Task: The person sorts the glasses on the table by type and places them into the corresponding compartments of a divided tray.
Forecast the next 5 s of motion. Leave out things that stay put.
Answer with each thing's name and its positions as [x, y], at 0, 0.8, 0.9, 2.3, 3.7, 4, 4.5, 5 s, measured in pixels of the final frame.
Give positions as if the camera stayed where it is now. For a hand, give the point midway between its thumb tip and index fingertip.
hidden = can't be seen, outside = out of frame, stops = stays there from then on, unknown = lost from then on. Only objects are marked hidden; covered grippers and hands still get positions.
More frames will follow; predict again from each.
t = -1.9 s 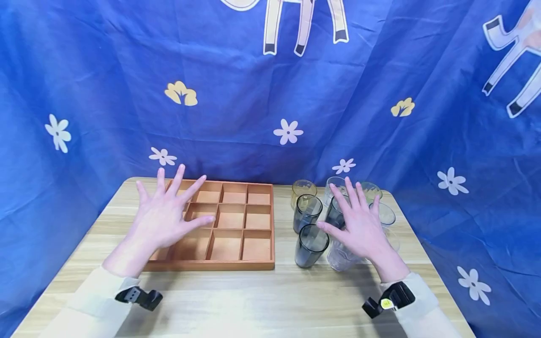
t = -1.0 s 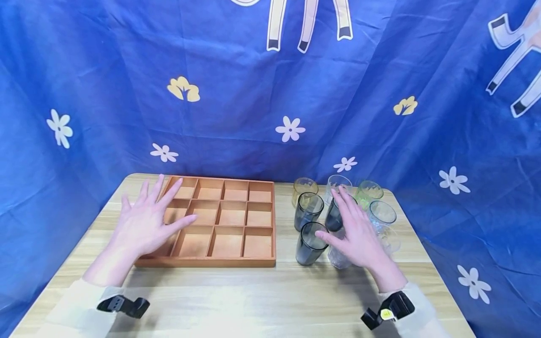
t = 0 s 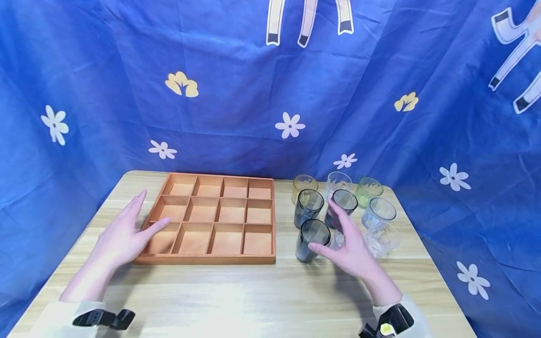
dark smoky gray glass: [311, 240] [311, 240] [311, 240] [310, 240] [279, 200] [271, 196] [256, 191] [240, 182]
left hand: [140, 204] [136, 211] [136, 212] [132, 220] stops
right hand: [306, 223] [300, 231] [299, 231] [292, 235] [260, 194] [251, 190] [235, 186] [220, 175]

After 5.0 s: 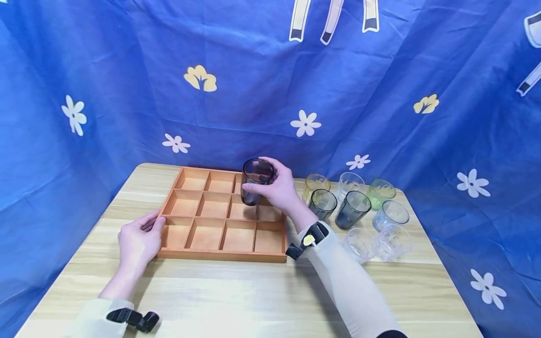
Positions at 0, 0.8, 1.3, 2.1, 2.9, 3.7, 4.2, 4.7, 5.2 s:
dark smoky gray glass: [255, 180] [239, 164] [230, 160] [222, 171] stops
right hand: [235, 172] [219, 153] [210, 150] [201, 161] [200, 166] [218, 159] [236, 167] [272, 176] [310, 183]

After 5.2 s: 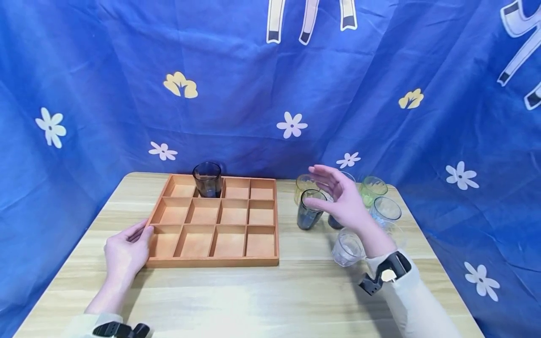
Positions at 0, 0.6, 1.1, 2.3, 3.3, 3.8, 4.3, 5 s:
clear faceted glass: [348, 248] [348, 248] [348, 248] [351, 245] [351, 246] [343, 245] [328, 242] [304, 234]
right hand: [296, 185] [326, 199] [336, 213] [338, 239] [336, 244] [327, 242] [312, 239] [288, 232]

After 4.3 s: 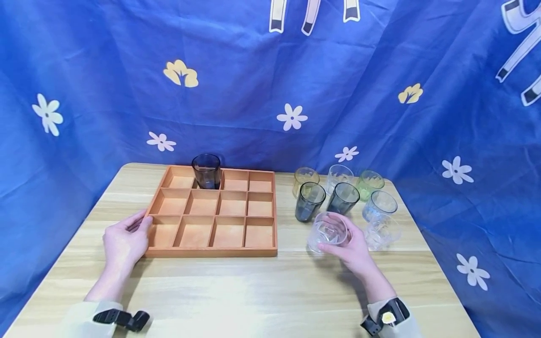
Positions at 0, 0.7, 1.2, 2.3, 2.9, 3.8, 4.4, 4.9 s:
clear faceted glass: [327, 234] [305, 225] [285, 212] [256, 194] [239, 186] [209, 188] [202, 193] [202, 196]
right hand: [310, 232] [287, 224] [266, 212] [235, 192] [219, 183] [188, 185] [182, 191] [182, 196]

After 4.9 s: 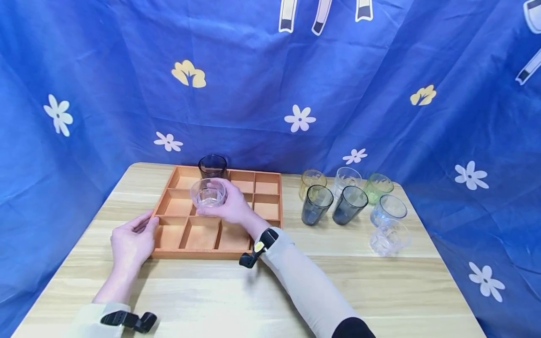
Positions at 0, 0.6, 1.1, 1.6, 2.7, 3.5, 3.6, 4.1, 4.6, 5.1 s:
right hand: [187, 196] [189, 199] [194, 197] [206, 197] [259, 198] [298, 190] [302, 191] [330, 196] [363, 207] [380, 217]

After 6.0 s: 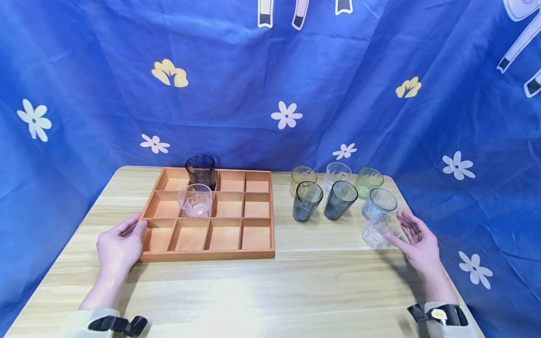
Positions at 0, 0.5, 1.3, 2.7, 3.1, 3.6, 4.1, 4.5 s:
clear faceted glass: [381, 231] [381, 232] [380, 233] [314, 220] [295, 216] [271, 209] [256, 202] [249, 197]
right hand: [382, 226] [371, 230] [368, 228] [305, 216] [283, 211] [260, 206] [244, 199] [237, 194]

